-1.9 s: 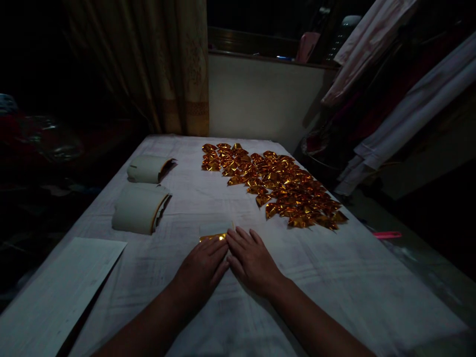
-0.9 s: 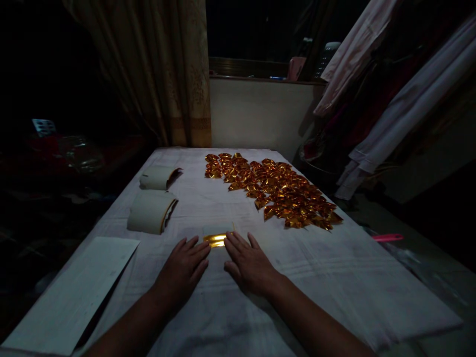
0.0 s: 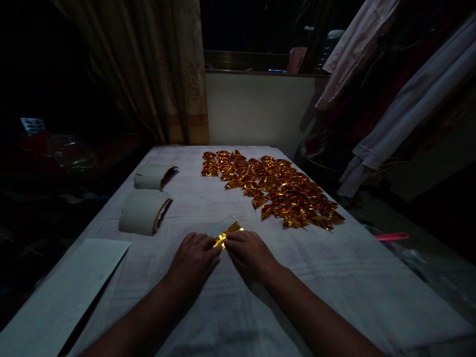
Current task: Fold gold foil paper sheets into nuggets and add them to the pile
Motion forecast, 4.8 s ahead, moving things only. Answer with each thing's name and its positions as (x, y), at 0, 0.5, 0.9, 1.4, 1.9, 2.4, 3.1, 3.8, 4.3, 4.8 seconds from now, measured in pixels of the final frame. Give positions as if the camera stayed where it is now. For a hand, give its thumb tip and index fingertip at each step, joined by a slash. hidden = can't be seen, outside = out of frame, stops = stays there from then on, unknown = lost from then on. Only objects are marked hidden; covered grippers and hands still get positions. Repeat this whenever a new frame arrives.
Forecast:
left hand: (216, 256)/(222, 252) (217, 243)/(217, 247) (218, 246)/(218, 246) (219, 251)/(217, 247) (218, 249)/(216, 249) (217, 244)/(217, 248) (214, 240)/(212, 245) (214, 237)/(210, 243) (213, 238)/(210, 240) (209, 238)/(210, 238)
right hand: (228, 249)/(221, 247) (221, 247)/(219, 244) (221, 246)/(219, 244) (220, 243)/(218, 243) (218, 246)/(217, 243) (223, 247)/(218, 241) (223, 240)/(223, 243) (225, 240)/(224, 241) (220, 239)/(223, 241) (226, 240)/(230, 241)

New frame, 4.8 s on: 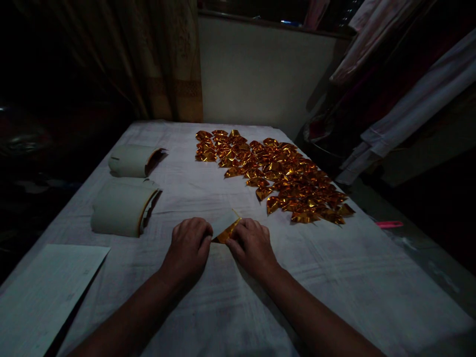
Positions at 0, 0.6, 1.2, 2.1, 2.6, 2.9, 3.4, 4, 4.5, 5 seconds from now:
gold foil paper sheet: (225, 231) (227, 229) (231, 229) (221, 236) (219, 236) (219, 236) (218, 236) (218, 236) (219, 239) (218, 240)
left hand: (209, 237)/(210, 239) (215, 236)/(215, 234) (223, 242)/(222, 242) (216, 259)/(224, 244) (218, 262)/(228, 242) (219, 263)/(230, 245) (222, 262)/(229, 246) (222, 262)/(229, 246) (207, 249)/(217, 241) (205, 243)/(212, 234)
right hand: (229, 238)/(233, 239) (234, 236)/(234, 233) (244, 239)/(234, 229) (233, 245)/(230, 244) (230, 240)/(235, 243) (231, 238)/(236, 243) (231, 239)/(233, 239) (232, 239)/(234, 239) (229, 245)/(225, 244) (221, 251)/(225, 243)

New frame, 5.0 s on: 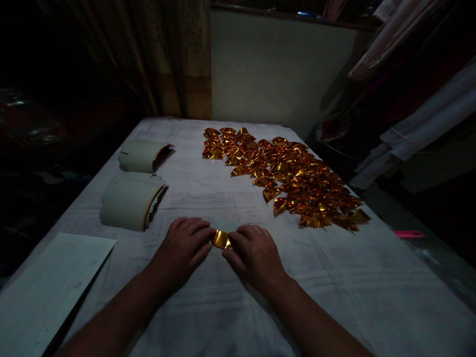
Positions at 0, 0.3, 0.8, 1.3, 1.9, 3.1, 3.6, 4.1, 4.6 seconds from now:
left hand: (208, 242)/(216, 233) (214, 247)/(216, 238) (217, 244)/(215, 245) (213, 235)/(213, 230) (214, 238)/(220, 233) (208, 244)/(210, 243) (210, 240)/(213, 242) (212, 227)/(211, 219) (217, 225)/(216, 209)
right hand: (225, 250)/(229, 242) (225, 248)/(228, 242) (234, 241)/(231, 242) (237, 233)/(238, 236) (219, 253)/(217, 228) (229, 251)/(229, 228) (236, 240)/(230, 231) (237, 239)/(231, 235) (238, 240)/(234, 238)

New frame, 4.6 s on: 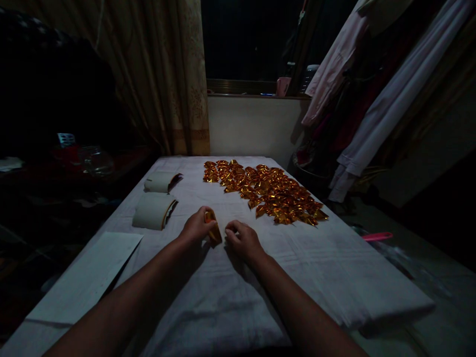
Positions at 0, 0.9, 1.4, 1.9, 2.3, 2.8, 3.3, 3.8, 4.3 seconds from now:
gold foil paper sheet: (213, 229) (226, 232) stops
left hand: (213, 223)/(213, 213) (213, 247)/(221, 229) (209, 246)/(219, 228) (211, 250)/(220, 237) (209, 255)/(220, 236) (209, 258)/(221, 239) (208, 257)/(222, 241) (209, 254)/(221, 242) (212, 247)/(214, 246)
right hand: (228, 231)/(225, 230) (239, 229)/(232, 218) (229, 238)/(226, 239) (219, 245)/(220, 247) (222, 239)/(222, 242) (223, 238)/(222, 239) (226, 239)/(223, 239) (225, 241)/(223, 240) (244, 229)/(237, 226)

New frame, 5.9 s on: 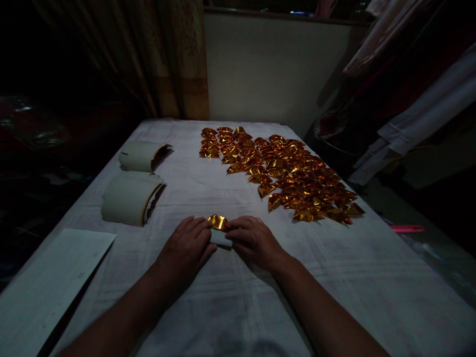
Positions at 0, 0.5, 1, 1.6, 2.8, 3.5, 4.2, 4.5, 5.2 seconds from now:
left hand: (213, 244)/(213, 239) (213, 243)/(220, 240) (210, 249)/(228, 237) (216, 251)/(226, 238) (205, 258)/(218, 249) (200, 235)/(207, 228) (203, 232)/(208, 231) (205, 231)/(207, 230) (204, 232)/(211, 233)
right hand: (232, 242)/(224, 239) (228, 241)/(226, 240) (229, 236)/(227, 235) (228, 236)/(225, 236) (229, 236)/(225, 235) (223, 245)/(223, 234) (241, 235)/(235, 232) (232, 231)/(232, 231) (227, 241)/(224, 236)

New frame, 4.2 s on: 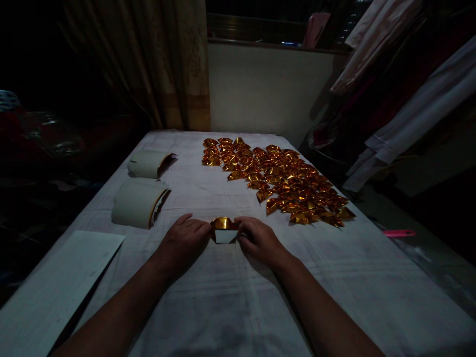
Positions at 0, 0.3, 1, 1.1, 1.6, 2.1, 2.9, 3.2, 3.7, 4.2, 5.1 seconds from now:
left hand: (206, 233)/(211, 233) (208, 233)/(210, 232) (207, 234)/(214, 234) (210, 235)/(212, 235) (208, 234)/(213, 235) (209, 233)/(211, 235) (214, 223)/(208, 229) (213, 222)/(208, 229) (215, 222)/(213, 224) (220, 239)/(226, 221) (214, 232)/(221, 223)
right hand: (242, 237)/(236, 234) (233, 233)/(233, 233) (229, 243)/(225, 238) (229, 242)/(226, 239) (234, 243)/(224, 234) (234, 232)/(231, 232) (241, 224)/(235, 225) (231, 227)/(225, 217) (230, 236)/(232, 217) stops

